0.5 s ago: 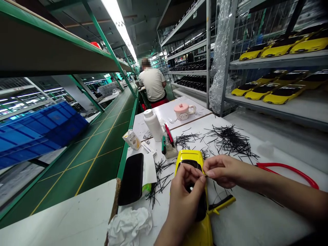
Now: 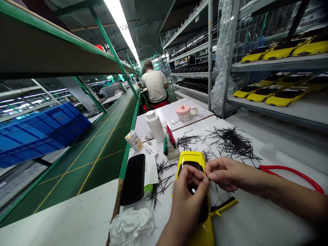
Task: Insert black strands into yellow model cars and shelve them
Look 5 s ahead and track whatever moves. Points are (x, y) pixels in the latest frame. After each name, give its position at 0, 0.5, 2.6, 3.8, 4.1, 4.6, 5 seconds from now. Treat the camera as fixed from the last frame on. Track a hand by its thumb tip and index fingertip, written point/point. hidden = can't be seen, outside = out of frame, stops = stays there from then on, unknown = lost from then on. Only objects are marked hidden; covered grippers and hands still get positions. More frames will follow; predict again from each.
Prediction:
thin black strand: (207, 176) (207, 176) hidden (205, 177) (209, 177) (214, 178) (207, 183)

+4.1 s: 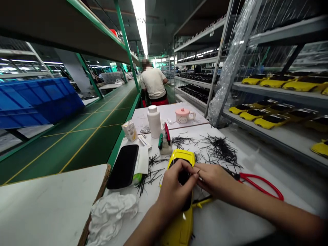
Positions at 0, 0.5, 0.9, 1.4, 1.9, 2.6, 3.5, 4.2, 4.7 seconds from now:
thin black strand: (198, 173) (202, 174) (194, 179) (194, 180) (196, 180) (195, 190) (194, 191) (200, 186) (201, 178)
left hand: (196, 175)/(193, 175) (200, 177)/(196, 178) (183, 174)/(185, 163) (190, 179)/(189, 164) (188, 177)/(190, 163) (186, 170)/(188, 161) (187, 172)/(190, 163) (197, 187)/(198, 188) (194, 179)/(192, 183)
right hand: (193, 178)/(194, 181) (196, 177)/(197, 180) (198, 182)/(195, 185) (199, 182)/(195, 184) (200, 184)/(198, 187) (202, 190)/(194, 193) (199, 191)/(193, 196) (208, 185)/(201, 187) (247, 181)/(245, 178)

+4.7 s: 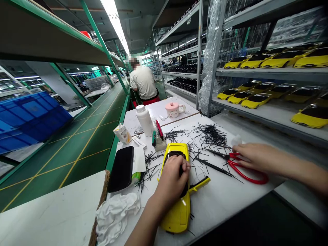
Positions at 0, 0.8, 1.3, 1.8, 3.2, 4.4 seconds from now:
red-handled scissors: (239, 165) (232, 172) (229, 173) (229, 173) (236, 163) (243, 161)
small translucent glue bottle: (236, 142) (236, 142) (236, 142) (236, 142) (236, 142) (197, 153)
thin black strand: (192, 166) (190, 163) (189, 166) (189, 166) (189, 167) (184, 163)
left hand: (186, 168)/(184, 172) (184, 168)/(179, 171) (184, 169)/(179, 171) (185, 170)/(178, 170) (185, 170)/(178, 170) (181, 164)/(172, 165)
right hand: (236, 161)/(234, 158) (234, 178)/(224, 161) (231, 180)/(222, 164) (232, 178)/(221, 165) (239, 168)/(230, 155) (186, 154)/(190, 161)

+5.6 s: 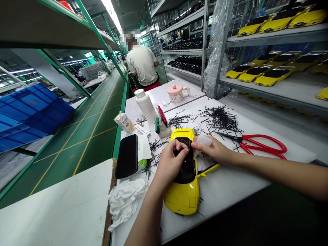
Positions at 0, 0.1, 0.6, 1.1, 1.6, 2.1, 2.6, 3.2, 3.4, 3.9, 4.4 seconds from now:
small translucent glue bottle: (203, 141) (203, 142) (247, 106) (251, 117) (254, 124) stops
black tweezers: (227, 155) (227, 155) (227, 155) (227, 155) (219, 153) (247, 137) (230, 140) (228, 140) (228, 141) (214, 149) (212, 148)
thin black strand: (190, 150) (190, 149) hidden hidden hidden hidden (195, 152) (195, 152) (195, 153) (196, 165) (196, 162)
left hand: (188, 150)/(179, 152) (187, 150)/(178, 152) (185, 150)/(177, 152) (192, 152)/(189, 159) (192, 152)/(188, 158) (190, 153)/(188, 157) (191, 154)/(190, 157) (191, 155)/(190, 157) (190, 155)/(190, 157) (179, 152)/(181, 151) (180, 152)/(184, 151)
right hand: (191, 146)/(196, 151) (191, 146)/(197, 150) (225, 109)/(218, 116) unknown

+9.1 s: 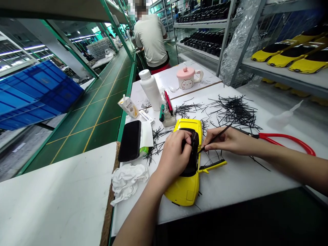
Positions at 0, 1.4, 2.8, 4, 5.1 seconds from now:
black tweezers: (215, 137) (214, 136) (212, 135) (209, 139) (211, 142)
right hand: (206, 151)/(206, 150) (203, 150)/(204, 149) (201, 148)/(203, 149) (199, 150)/(200, 151) (200, 153)/(202, 155)

